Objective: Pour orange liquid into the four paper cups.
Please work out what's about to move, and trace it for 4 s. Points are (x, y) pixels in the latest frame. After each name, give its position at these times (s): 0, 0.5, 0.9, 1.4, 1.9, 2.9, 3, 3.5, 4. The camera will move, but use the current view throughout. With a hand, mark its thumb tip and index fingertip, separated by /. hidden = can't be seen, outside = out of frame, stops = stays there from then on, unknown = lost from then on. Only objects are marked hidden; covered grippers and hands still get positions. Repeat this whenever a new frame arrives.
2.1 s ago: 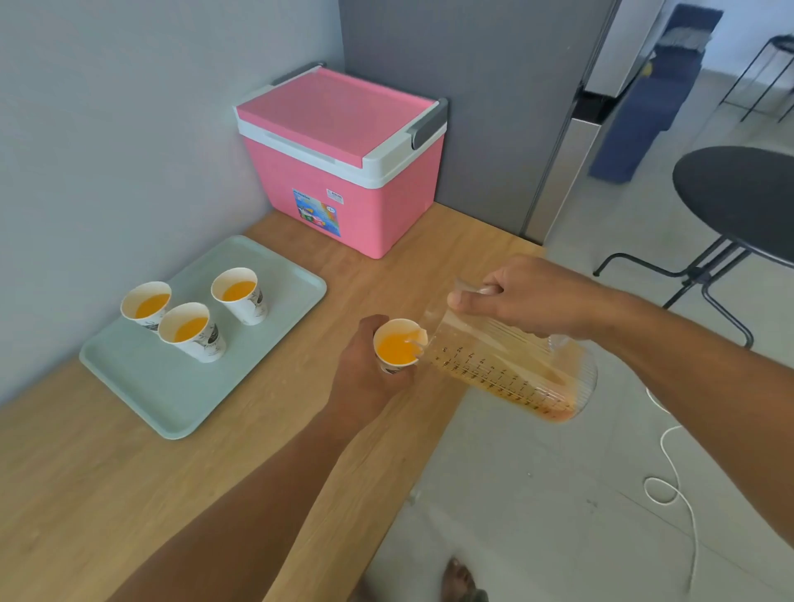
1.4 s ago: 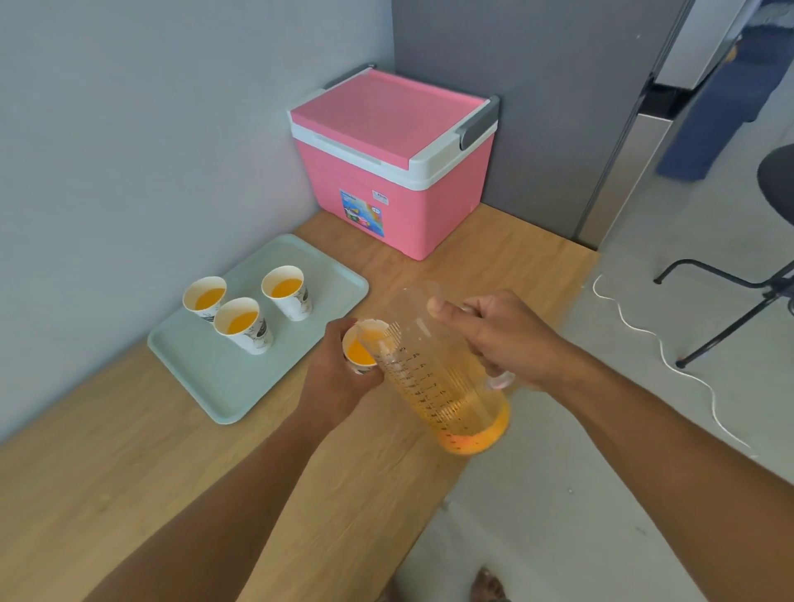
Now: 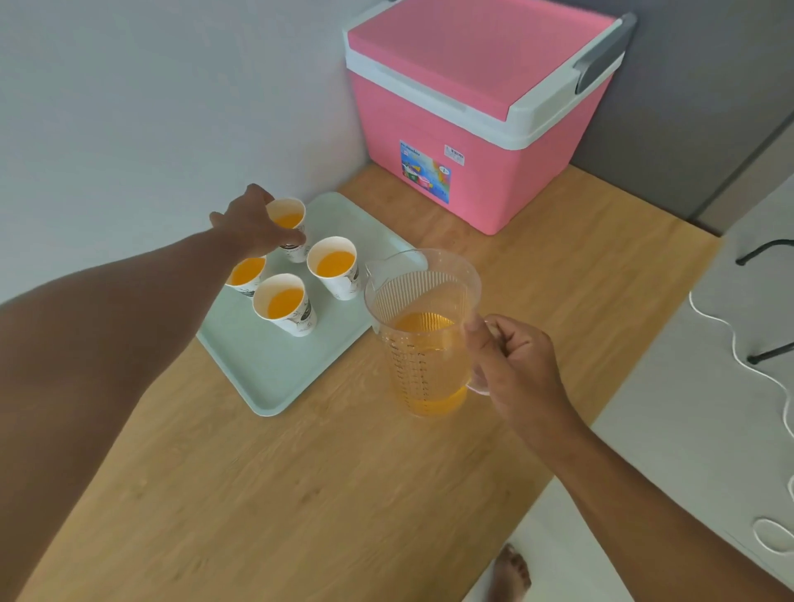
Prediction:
clear plastic measuring jug: (426, 333) (432, 331) (427, 333) (430, 333) (441, 346) (508, 346) (522, 336) (593, 259) (586, 196)
left hand: (306, 239)/(271, 209) (311, 252)/(279, 218) (311, 255)/(281, 219) (307, 253)/(274, 208) (252, 273)/(233, 244) (543, 439)/(484, 350) (550, 425)/(494, 333) (614, 325)/(564, 254) (626, 234)/(567, 186)
right hand: (466, 313)/(501, 364) (476, 310)/(507, 360) (466, 313)/(500, 363) (475, 318)/(504, 368) (507, 334)/(539, 378) (602, 362)/(638, 402) (630, 354)/(646, 391) (723, 229)/(703, 286) (691, 134)/(681, 191)

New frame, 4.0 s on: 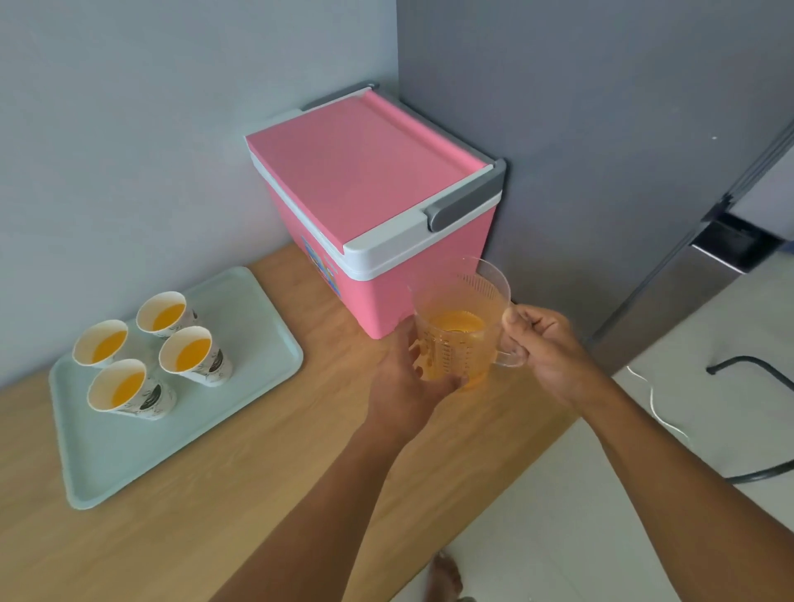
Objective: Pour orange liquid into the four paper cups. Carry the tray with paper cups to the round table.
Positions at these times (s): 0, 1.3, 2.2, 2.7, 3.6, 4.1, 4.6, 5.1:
clear plastic measuring jug: (458, 323) (463, 307) stops
pale green tray: (171, 382) (171, 382) (171, 382) (171, 382) (171, 382) (171, 382) (178, 376) (177, 407)
white printed paper cup: (167, 317) (167, 317) (167, 317) (167, 317) (167, 317) (167, 317) (168, 320) (160, 350)
white printed paper cup: (104, 346) (104, 346) (104, 346) (104, 346) (104, 346) (104, 346) (104, 351) (89, 390)
white printed paper cup: (130, 390) (130, 390) (130, 390) (134, 391) (141, 390) (147, 391) (143, 397) (134, 440)
white printed paper cup: (195, 356) (195, 356) (195, 356) (200, 354) (201, 353) (205, 353) (205, 360) (202, 392)
left hand: (466, 382)/(421, 318) (397, 398)/(360, 365) (108, 546)/(73, 531) (167, 410)/(99, 400) (168, 406)/(100, 395) (87, 451)/(56, 444) (65, 464)/(75, 428) (57, 509)/(52, 467)
right hand: (506, 306)/(521, 348) (540, 325)/(532, 330) (249, 427)/(267, 414) (197, 388)/(219, 349) (190, 383)/(217, 343) (272, 336)/(287, 299) (279, 344)/(262, 307) (281, 365)/(259, 322)

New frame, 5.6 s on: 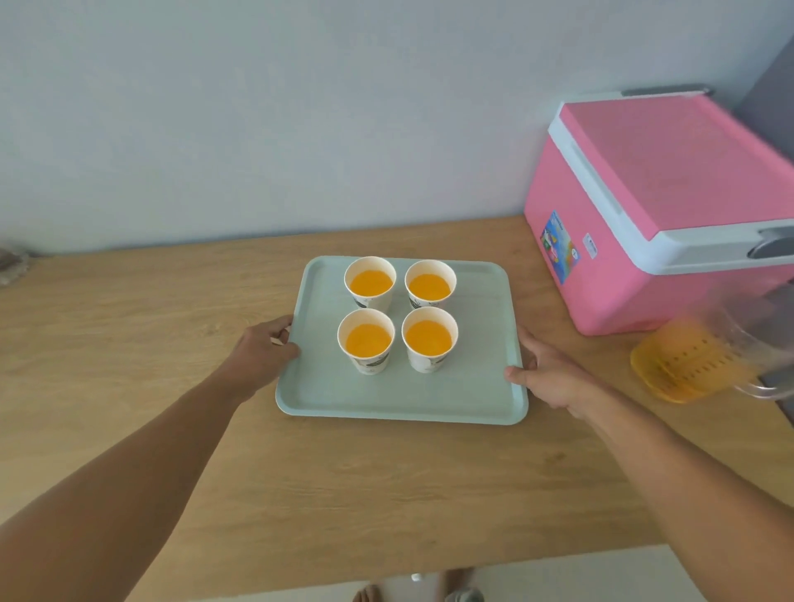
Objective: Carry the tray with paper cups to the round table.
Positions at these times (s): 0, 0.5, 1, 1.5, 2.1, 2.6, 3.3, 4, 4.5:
pale green tray: (403, 339) (463, 430) outside outside outside outside outside outside outside
white printed paper cup: (429, 285) (517, 384) outside outside hidden hidden hidden hidden outside
white printed paper cup: (370, 283) (448, 359) (742, 563) outside hidden hidden hidden hidden outside
white printed paper cup: (367, 340) (424, 415) (639, 583) outside outside outside outside outside outside
white printed paper cup: (429, 339) (495, 437) outside outside outside outside outside outside outside
left hand: (293, 350)/(314, 324) (343, 390)/(374, 371) (528, 484)/(592, 492) outside outside outside outside outside outside
right hand: (509, 367)/(506, 314) (580, 516)/(598, 447) outside outside unknown

